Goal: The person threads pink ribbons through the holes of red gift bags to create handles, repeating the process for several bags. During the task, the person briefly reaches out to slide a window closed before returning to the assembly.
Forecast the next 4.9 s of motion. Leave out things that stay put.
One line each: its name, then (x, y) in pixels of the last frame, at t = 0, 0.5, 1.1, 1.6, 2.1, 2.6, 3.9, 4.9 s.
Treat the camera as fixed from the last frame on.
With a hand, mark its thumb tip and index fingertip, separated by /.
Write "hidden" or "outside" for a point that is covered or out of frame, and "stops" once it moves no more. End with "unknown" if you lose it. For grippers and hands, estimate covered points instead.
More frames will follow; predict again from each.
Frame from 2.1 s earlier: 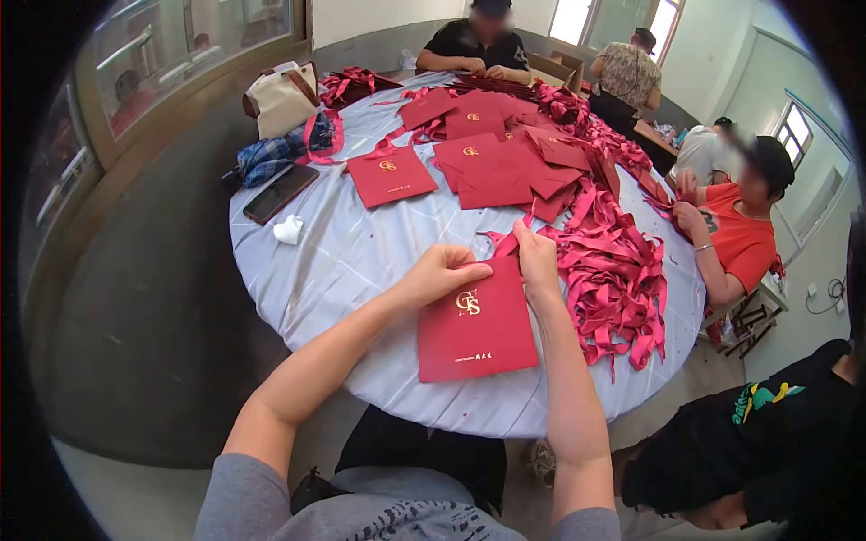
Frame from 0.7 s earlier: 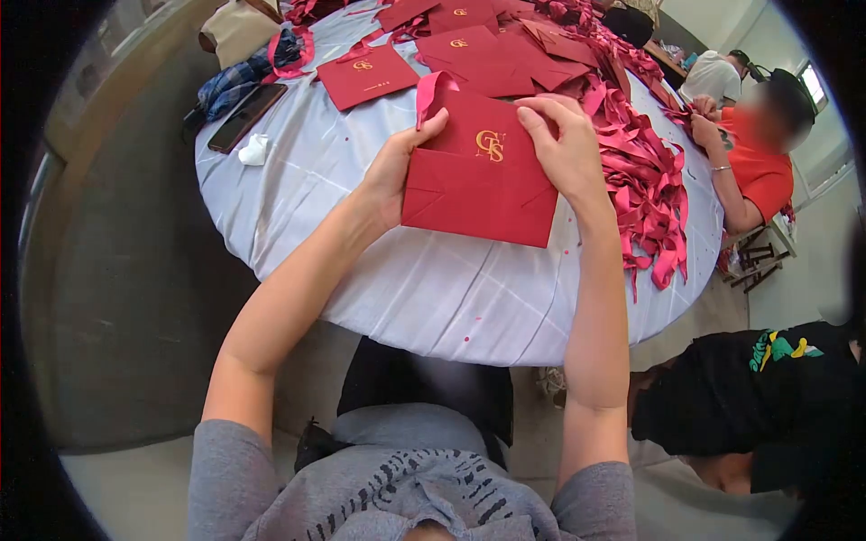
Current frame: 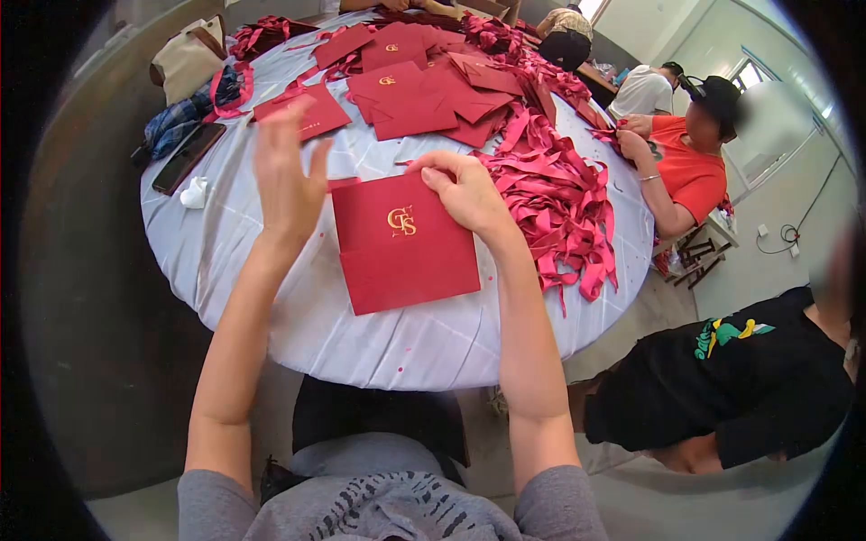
red gift bag with gold logo: (405, 243) (424, 194) (432, 202) (418, 180) (371, 136) (393, 176) (403, 210) (402, 208)
pink ribbon: hidden hidden hidden hidden (453, 199) (448, 139) (428, 179) (425, 206)
left hand: (329, 143)/(312, 114) (390, 183)/(393, 171) (405, 178)/(403, 166) (377, 146)/(382, 131) (318, 113)/(318, 115) (345, 145)/(357, 143) (384, 175)/(390, 167) (387, 182)/(399, 151)
right hand: (427, 173)/(416, 170) (464, 176)/(454, 165) (469, 173)/(469, 168) (510, 149)/(503, 132) (459, 206)/(456, 193) (456, 142)/(449, 132) (407, 173)/(418, 170) (424, 154)/(430, 151)

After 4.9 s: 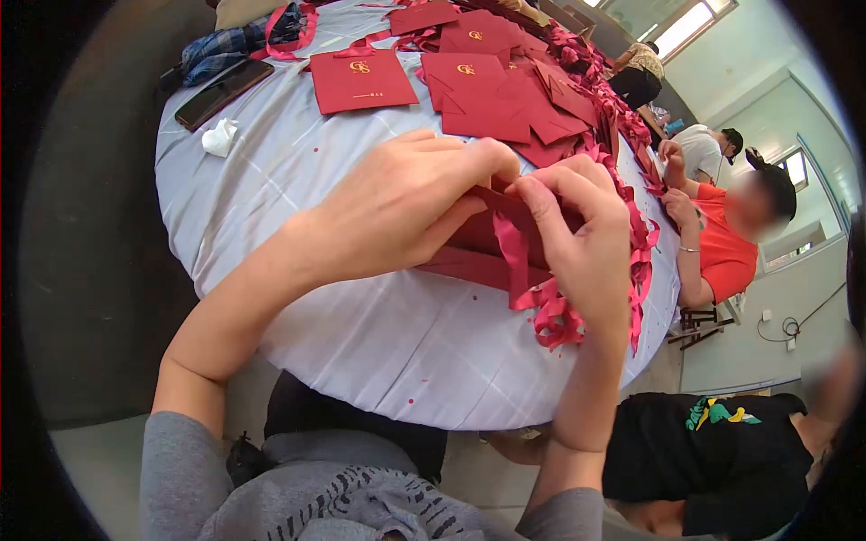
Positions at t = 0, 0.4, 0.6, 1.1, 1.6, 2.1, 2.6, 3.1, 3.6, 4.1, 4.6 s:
red gift bag with gold logo: (484, 243) (526, 245) (522, 246) (545, 257) (539, 245) (457, 229) (489, 195) (500, 194) (480, 200) (488, 196) (490, 223)
pink ribbon: (513, 250) (504, 256) (499, 259) (516, 253) (513, 248) (496, 194) (541, 195) (565, 168) (515, 216) stops
left hand: (475, 207)/(507, 178) (477, 214)/(495, 195) (479, 221)/(493, 194) (495, 241)/(500, 217) (497, 233)/(514, 213) (475, 172)/(473, 153) (487, 162)/(458, 152) (481, 144)/(489, 135) (522, 162)/(518, 152) (513, 145)/(520, 135) (520, 157)/(535, 154)
right hand: (527, 186)/(532, 184) (504, 200)/(506, 199) (506, 190)/(502, 195) (515, 90)/(502, 96) (545, 39)/(539, 39) (511, 217)/(526, 222) (600, 239)/(600, 243) (645, 188)/(638, 178) (596, 184)/(572, 183) (545, 191)/(533, 203) (561, 200)/(558, 211)

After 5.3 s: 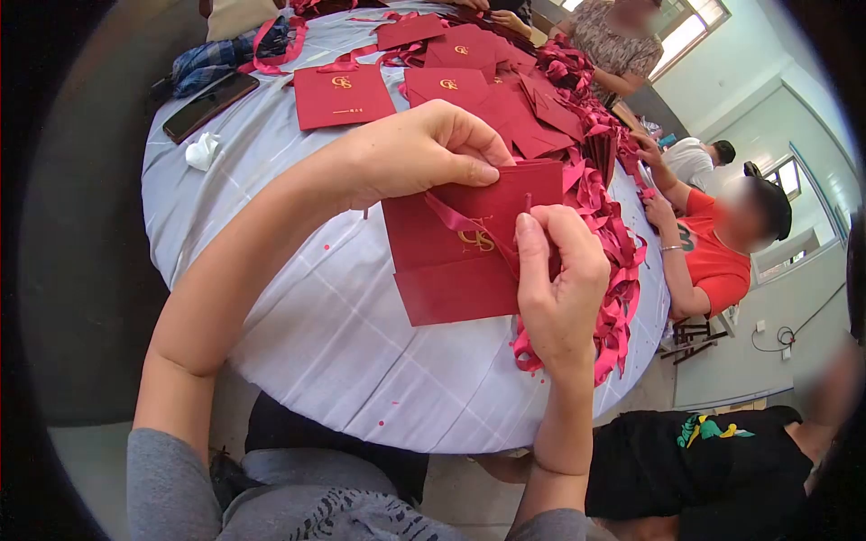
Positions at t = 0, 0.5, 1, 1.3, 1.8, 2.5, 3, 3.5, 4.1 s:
red gift bag with gold logo: (463, 249) (471, 243) (516, 252) (522, 252) (492, 259) (491, 279) (521, 287) (540, 287) (554, 283)
pink ribbon: (467, 227) (490, 276) (516, 300) (518, 299) (513, 272) (511, 284) (534, 255) (537, 211) (561, 212)
left hand: (497, 178)/(506, 180) (507, 193)/(513, 180) (516, 219)/(536, 198) (519, 222)/(552, 200) (495, 219)/(521, 192) (503, 236)/(519, 220) (512, 252)/(527, 239) (524, 276)/(530, 264) (528, 278)/(526, 267)
right hand: (526, 222)/(531, 234) (525, 222)/(528, 232) (538, 230)/(537, 252) (541, 224)/(533, 230) (531, 221)/(572, 200) (534, 219)/(531, 227) (579, 162)/(560, 172) (568, 140)/(567, 159) (561, 214)/(540, 210)

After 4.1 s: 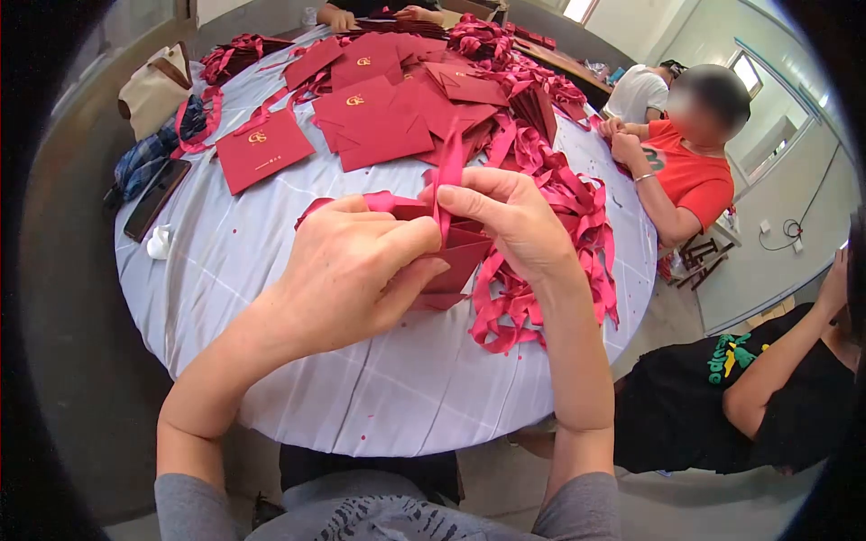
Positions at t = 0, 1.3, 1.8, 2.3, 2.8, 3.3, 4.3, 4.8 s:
red gift bag with gold logo: (455, 264) (440, 272) (397, 259) (416, 270) (393, 287) (378, 297) (350, 321) (374, 336)
pink ribbon: (447, 189) (444, 198) (422, 211) (417, 214) (392, 234) (380, 240) (358, 266) (383, 274)
pink ribbon: hidden hidden hidden hidden hidden hidden (371, 213) (398, 209)
left hand: (428, 267)/(416, 258) (429, 262)/(393, 255) (382, 173)/(381, 164) (369, 185)/(376, 212) (355, 201)/(382, 180) (329, 174)/(337, 180) (312, 160)/(320, 171) (371, 219)/(366, 210)
right hand: (444, 192)/(427, 195) (526, 177)/(428, 183) (451, 175)/(438, 166) (460, 175)/(448, 178) (425, 207)/(419, 198) (402, 227)/(394, 219) (380, 251)/(379, 236) (418, 204)/(421, 202)

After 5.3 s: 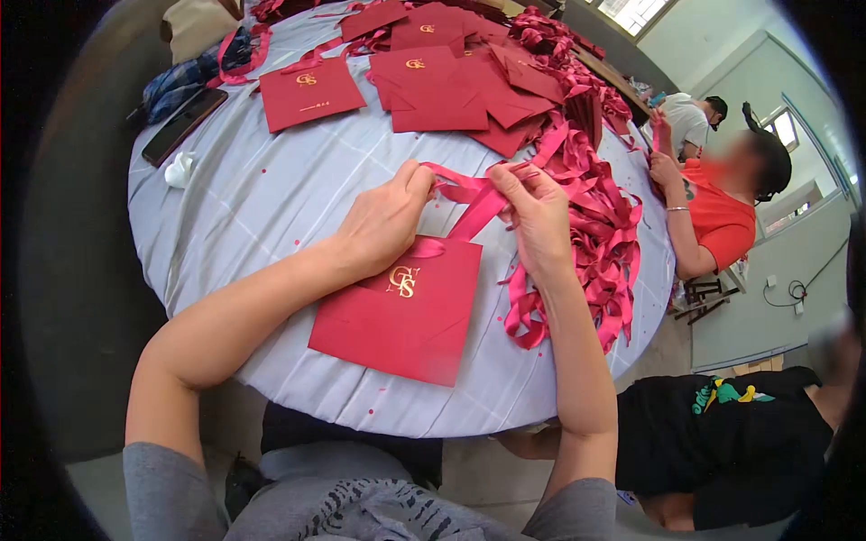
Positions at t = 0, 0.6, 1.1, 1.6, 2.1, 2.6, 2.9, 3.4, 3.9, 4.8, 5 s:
red gift bag with gold logo: (401, 308) (400, 307) (398, 296) (398, 314) (405, 308) (404, 309) (409, 314) (410, 324) (400, 244) (424, 179) (344, 30)
pink ribbon: (428, 248) (420, 244) (417, 242) (464, 226) (459, 218) (464, 218) (474, 218) (475, 225) (383, 180) (434, 123) outside
left hand: (421, 199)/(423, 186) (422, 174)/(417, 153) (364, 105)/(364, 106) (445, 236)/(437, 225) (457, 234)/(437, 228) (457, 233)/(446, 228) (457, 244)/(442, 233) (460, 250)/(446, 235) (398, 123)/(387, 117) (401, 171)/(406, 156) (322, 39)/(328, 43)
right hand: (497, 169)/(495, 173) (509, 162)/(496, 178) (510, 166)/(497, 174) (502, 202)/(509, 218) (468, 202)/(473, 199) (465, 197)/(456, 207) (488, 176)/(492, 187) (495, 173)/(499, 188) (454, 203)/(445, 207) (527, 173)/(511, 150) (532, 166)/(521, 151)

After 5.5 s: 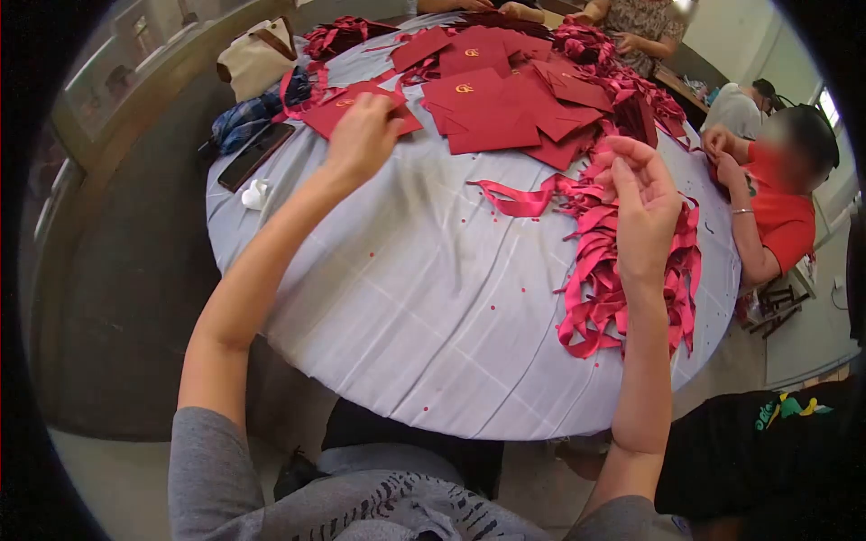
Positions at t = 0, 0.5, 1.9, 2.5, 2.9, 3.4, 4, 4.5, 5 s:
red gift bag with gold logo: (467, 97) (479, 99) (439, 308) (455, 310) (524, 315) (529, 312) (510, 274) (489, 261) (500, 227)
pink ribbon: (514, 200) (514, 200) (514, 205) (539, 191) (607, 151) (741, 74) (487, 205) (488, 199) (556, 226)
left hand: (401, 124)/(388, 102) (482, 139)/(465, 92) (428, 282)/(439, 242) (429, 265)/(430, 231) (459, 270)/(487, 240) (435, 265)/(469, 247) (473, 224)/(496, 205) (455, 210)/(459, 198) (455, 192)/(467, 188)
right hand: (619, 159)/(611, 145) (674, 172)/(668, 167) (534, 219)/(538, 195) (555, 202)/(556, 192) (646, 169)/(632, 157) unknown

